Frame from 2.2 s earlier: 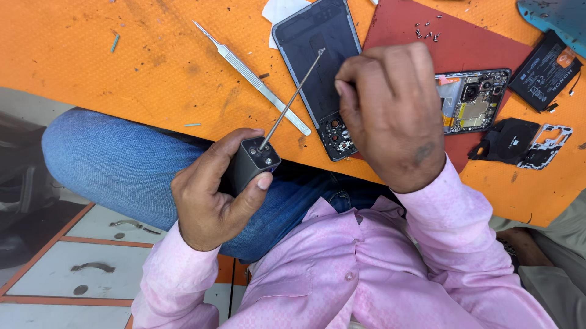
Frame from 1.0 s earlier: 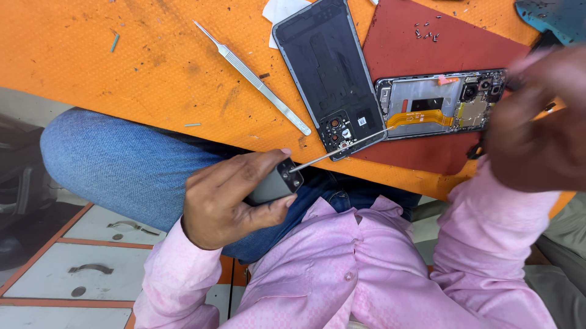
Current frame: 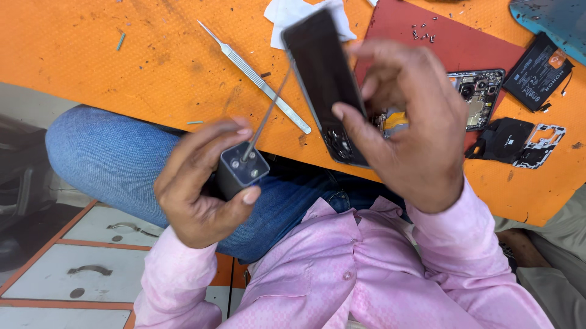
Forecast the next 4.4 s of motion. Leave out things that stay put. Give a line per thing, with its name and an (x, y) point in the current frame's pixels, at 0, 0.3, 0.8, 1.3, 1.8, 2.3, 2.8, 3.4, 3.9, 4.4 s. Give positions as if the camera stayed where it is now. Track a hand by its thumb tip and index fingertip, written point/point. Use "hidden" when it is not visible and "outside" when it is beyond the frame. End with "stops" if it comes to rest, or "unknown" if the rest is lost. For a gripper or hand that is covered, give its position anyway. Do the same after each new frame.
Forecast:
gray electric glue remover with metal rod: (241, 170) (267, 215) (297, 192) (310, 208) (292, 207) stops
black phone back cover: (326, 84) (331, 180) (410, 121) (502, 114) (511, 113) (502, 116) (502, 114) (501, 114) (495, 113) (494, 113)
left hand: (265, 185)/(240, 135) (286, 239)/(292, 184) (291, 194)/(320, 154) (328, 221)/(315, 172) (307, 218)/(292, 177) stops
right hand: (337, 109)/(354, 59) (338, 188)/(329, 162) (533, 157)/(509, 111) (464, 136)/(449, 97) (473, 140)/(458, 108) (457, 140)/(450, 102) (456, 141)/(445, 108) (453, 141)/(449, 103) (450, 144)/(443, 102) (447, 145)/(442, 99)

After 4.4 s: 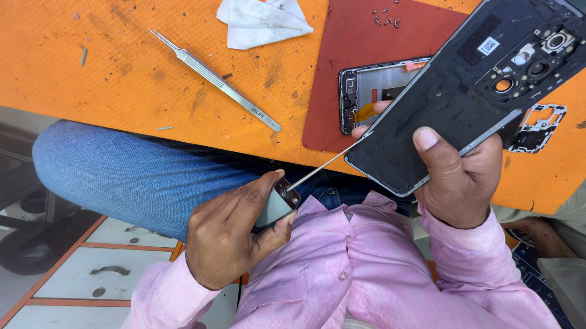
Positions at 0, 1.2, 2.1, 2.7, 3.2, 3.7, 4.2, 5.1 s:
gray electric glue remover with metal rod: (277, 203) (290, 195) (292, 194) (287, 195) (286, 194) (285, 194) (287, 195) (291, 194)
black phone back cover: (461, 95) (462, 103) (476, 103) (469, 106) (467, 107) (466, 109) (463, 112) (460, 117)
left hand: (292, 214)/(275, 172) (305, 207)/(288, 164) (309, 207)/(292, 163) (302, 208)/(286, 164) (302, 208)/(286, 164) (300, 208)/(284, 162) (302, 209)/(287, 164) (305, 208)/(289, 162)
right hand: (422, 132)/(420, 84) (416, 139)/(421, 82) (424, 144)/(415, 103) (419, 146)/(407, 109) (419, 145)/(404, 111) (418, 146)/(400, 116) (417, 149)/(403, 115) (414, 154)/(396, 126)

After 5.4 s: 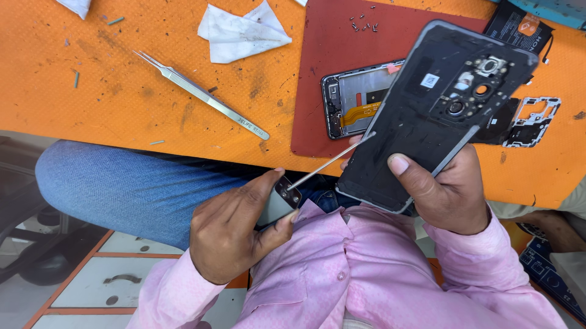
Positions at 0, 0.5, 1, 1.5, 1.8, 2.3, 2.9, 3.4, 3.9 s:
gray electric glue remover with metal rod: (280, 200) (216, 201) (253, 210) (274, 228) (281, 238) (224, 198) (208, 196) (212, 195) (245, 198)
black phone back cover: (435, 117) (280, 82) (271, 76) (271, 76) (271, 76) (271, 76) (271, 76) (273, 74) (410, 90)
left hand: (295, 214)/(276, 171) (236, 204)/(210, 166) (271, 218)/(253, 178) (289, 246)/(284, 197) (293, 257)/(291, 212) (244, 211)/(229, 169) (218, 209)/(214, 165) (222, 208)/(215, 164) (263, 204)/(241, 167)
right hand: (391, 160)/(376, 134) (292, 118)/(313, 78) (343, 149)/(329, 134) (368, 197)/(361, 191) (377, 199)/(382, 200) (491, 59)/(493, 38) (309, 96)/(354, 66) (279, 96)/(324, 67) (381, 116)/(377, 78)

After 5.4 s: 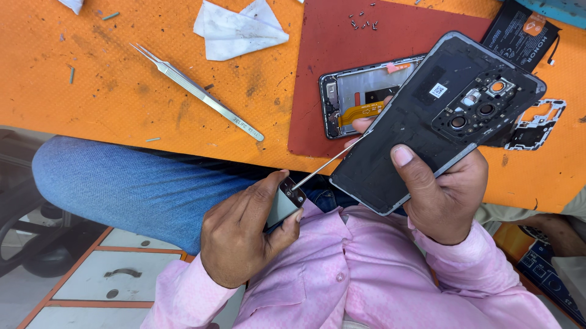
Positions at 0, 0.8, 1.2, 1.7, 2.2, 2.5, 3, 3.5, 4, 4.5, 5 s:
black phone back cover: (434, 124) (430, 128) (429, 130) (422, 134) (419, 135) (417, 136) (412, 141) (408, 142) (402, 146) (396, 150) (394, 155)
right hand: (399, 150)/(392, 113) (393, 156)/(381, 131) (392, 156)/(379, 130) (385, 160)/(371, 137) (382, 162)/(367, 141) (379, 163)/(364, 141) (376, 165)/(357, 147) (373, 168)/(357, 148) (370, 172)/(355, 149) (366, 176)/(348, 156) (366, 179)/(350, 152)

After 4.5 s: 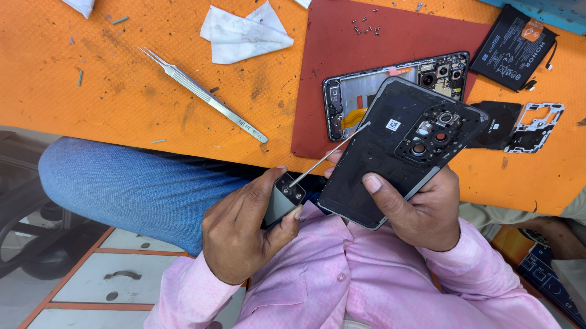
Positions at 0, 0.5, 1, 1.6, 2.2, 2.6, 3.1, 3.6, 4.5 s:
gray electric glue remover with metal rod: (283, 197) (282, 197) (281, 198) (280, 197) (279, 197) (282, 197) (255, 195) (235, 194) (327, 226)
black phone back cover: (399, 153) (396, 157) (391, 163) (386, 168) (384, 170) (379, 175) (389, 147) (283, 92) (286, 90)
left hand: (301, 208)/(278, 170) (301, 208)/(277, 170) (299, 207)/(275, 169) (297, 205)/(274, 169) (298, 204)/(273, 167) (300, 205)/(277, 168) (272, 200)/(249, 164) (252, 200)/(228, 162) (337, 245)/(346, 208)
right hand: (369, 178)/(351, 158) (369, 181)/(353, 154) (367, 185)/(352, 151) (364, 189)/(349, 160) (362, 191)/(346, 166) (360, 195)/(339, 173) (364, 175)/(362, 149) (291, 111)/(316, 60) (427, 146)/(406, 154)

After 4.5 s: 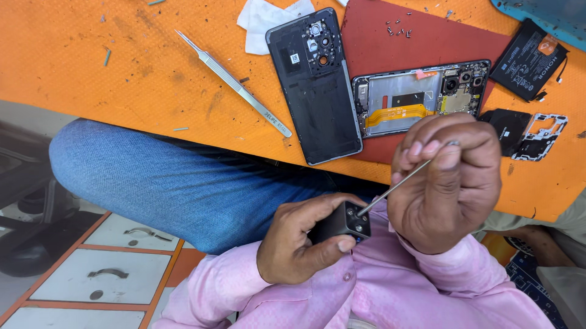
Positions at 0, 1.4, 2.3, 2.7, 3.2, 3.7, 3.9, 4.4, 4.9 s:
gray electric glue remover with metal rod: (342, 225) (307, 215) (244, 189) (268, 196) (286, 193) (296, 191) (297, 191) (302, 191) (286, 195)
black phone back cover: (315, 87) (315, 87) (316, 94) (387, 147) (397, 173) (397, 172) (397, 172) (396, 174) (405, 183)
left hand: (354, 244)/(361, 208) (319, 232)/(319, 191) (250, 199)/(249, 157) (286, 204)/(264, 166) (298, 202)/(280, 163) (308, 201)/(289, 163) (310, 201)/(290, 164) (314, 200)/(295, 165) (296, 205)/(281, 165)
right hand: (456, 149)/(431, 156) (419, 126)/(396, 121) (307, 108)/(344, 85) (371, 155)/(367, 112) (382, 176)/(372, 137) (382, 177)/(377, 141) (382, 179)/(378, 139) (380, 180)/(378, 142) (392, 185)/(376, 153)

